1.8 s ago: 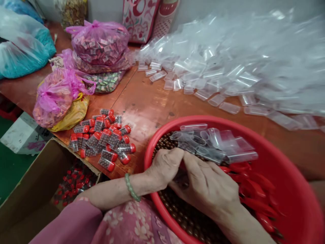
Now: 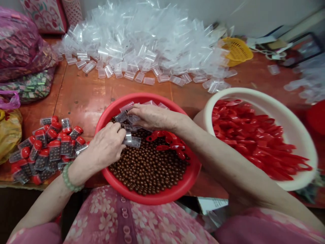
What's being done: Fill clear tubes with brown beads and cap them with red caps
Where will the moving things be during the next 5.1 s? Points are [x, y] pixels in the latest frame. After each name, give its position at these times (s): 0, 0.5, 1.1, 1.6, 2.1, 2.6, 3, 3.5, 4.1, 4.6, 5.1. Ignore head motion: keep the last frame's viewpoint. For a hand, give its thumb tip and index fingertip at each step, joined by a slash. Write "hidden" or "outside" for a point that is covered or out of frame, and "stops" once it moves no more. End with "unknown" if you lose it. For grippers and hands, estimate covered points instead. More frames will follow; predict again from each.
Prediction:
clear plastic tube: [126, 138] hidden hidden hidden hidden [129, 153] [131, 150] [135, 152] [132, 146] [129, 141] [119, 133]
red cap: hidden hidden hidden hidden hidden hidden hidden hidden [155, 136] [163, 142] [140, 134]
left hand: [124, 143]/[123, 138] [119, 155]/[126, 156] [130, 160]/[130, 164] [135, 165]/[134, 169] [133, 167]/[138, 166] [136, 164]/[137, 153] [138, 160]/[142, 145] [142, 160]/[143, 147] [142, 152]/[147, 146] [140, 149]/[143, 142] [134, 141]/[132, 132]

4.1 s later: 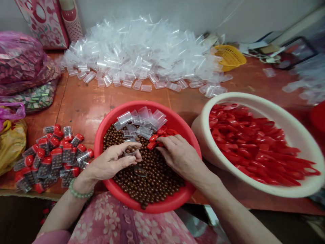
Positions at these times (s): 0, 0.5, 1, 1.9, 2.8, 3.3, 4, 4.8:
clear plastic tube: [131, 153] [127, 149] [117, 141] [116, 143] [127, 142] [124, 143] [122, 144] [122, 145]
red cap: [154, 142] [160, 149] [137, 141] [126, 154] [146, 130] [139, 128] [126, 130] [127, 132]
left hand: [139, 160]/[145, 153] [137, 157]/[141, 149] [132, 149]/[130, 140] [133, 153]/[131, 144] [133, 148]/[140, 136] [131, 157]/[137, 137] [123, 154]/[134, 142] [126, 151]/[134, 143]
right hand: [159, 146]/[156, 142] [150, 125]/[146, 128] [139, 143]/[136, 138] [132, 157]/[123, 153] [147, 126]/[148, 122] [140, 130]/[139, 120] [128, 132]/[124, 124] [128, 133]/[123, 127]

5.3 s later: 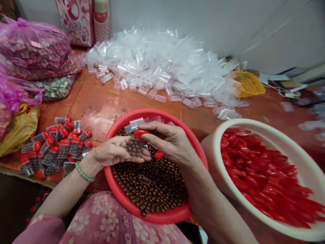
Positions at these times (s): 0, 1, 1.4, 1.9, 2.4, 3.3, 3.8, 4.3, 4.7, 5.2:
clear plastic tube: [135, 147] [135, 147] [135, 147] [133, 145] [137, 144] [139, 135] [155, 137] [136, 136] [134, 138] [133, 137]
red cap: [141, 134] [139, 135] [139, 136] [135, 136] [137, 134] [141, 125] [164, 124] [139, 125] [137, 127] [136, 127]
left hand: [133, 159]/[147, 147] [134, 156]/[147, 147] [140, 151]/[148, 145] [140, 146]/[144, 145] [127, 125]/[136, 128] [139, 140]/[148, 135] [126, 124]/[142, 131] [128, 124]/[146, 134] [130, 128]/[146, 135] [138, 142]/[144, 141]
right hand: [141, 136]/[137, 129] [139, 135]/[136, 129] [138, 138]/[135, 131] [125, 159]/[130, 131] [137, 141]/[148, 120] [132, 141]/[139, 119] [134, 142]/[156, 117] [129, 144]/[142, 116] [126, 146]/[136, 118] [128, 148]/[132, 120]

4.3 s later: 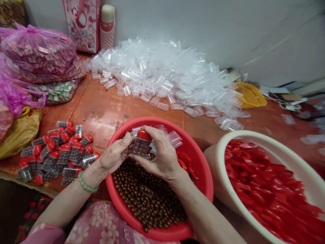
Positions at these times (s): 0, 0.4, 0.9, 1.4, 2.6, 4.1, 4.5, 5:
clear plastic tube: [141, 146] [139, 149] [138, 147] [140, 149] [140, 155] [130, 172] [93, 161] [66, 153]
red cap: [144, 136] [142, 137] [140, 137] [150, 135] [143, 140] [129, 160] [108, 157] [90, 154]
left hand: [133, 134]/[150, 145] [135, 138]/[151, 146] [142, 152]/[148, 152] [147, 157]/[151, 154] [148, 156]/[152, 150] [130, 145]/[131, 160] [83, 143]/[87, 150] [103, 152]/[106, 148]
right hand: [132, 154]/[148, 127] [129, 155]/[141, 128] [132, 158]/[137, 129] [152, 134]/[148, 128] [144, 141]/[141, 135] [124, 167]/[122, 151] [147, 155]/[144, 145] [139, 161]/[138, 153]

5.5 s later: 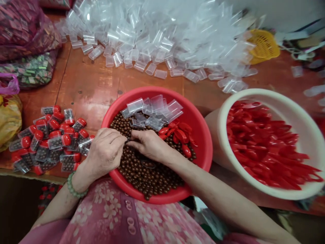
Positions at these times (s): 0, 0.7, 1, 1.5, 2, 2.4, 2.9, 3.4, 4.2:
clear plastic tube: [138, 139] [136, 149] [130, 137] [130, 134] [136, 135] [139, 137] [135, 129] [128, 127] [131, 132]
red cap: hidden hidden hidden hidden hidden hidden [155, 125] [141, 133] [148, 128]
left hand: [122, 144]/[127, 143] [135, 154]/[137, 144] [131, 140]/[134, 133] [135, 142]/[136, 133] [140, 143]/[142, 138] [142, 145]/[147, 141] [141, 137]/[142, 131] [141, 130]/[140, 123] [146, 137]/[145, 134]
right hand: [128, 143]/[134, 145] [124, 142]/[129, 146] [147, 136]/[142, 139] [146, 140]/[145, 144] [148, 127]/[140, 125] [145, 140]/[144, 141] [153, 132]/[146, 130] [140, 141]/[141, 145] [148, 129]/[144, 117]

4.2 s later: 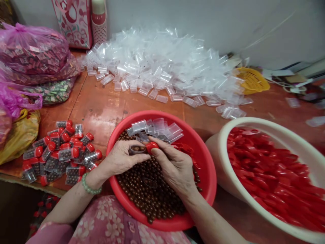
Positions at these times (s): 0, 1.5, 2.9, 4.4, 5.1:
clear plastic tube: [137, 150] [141, 150] [140, 148] stops
red cap: [152, 147] [150, 136] [154, 137] [156, 141] [145, 136]
left hand: [150, 155]/[150, 152] [153, 165]/[156, 149] [148, 157]/[149, 152] [148, 151]/[148, 154] [148, 154]/[146, 153]
right hand: [152, 148]/[149, 137] [151, 138]/[151, 131] [155, 139]/[153, 131] [162, 143]/[154, 139] [145, 137]/[146, 132]

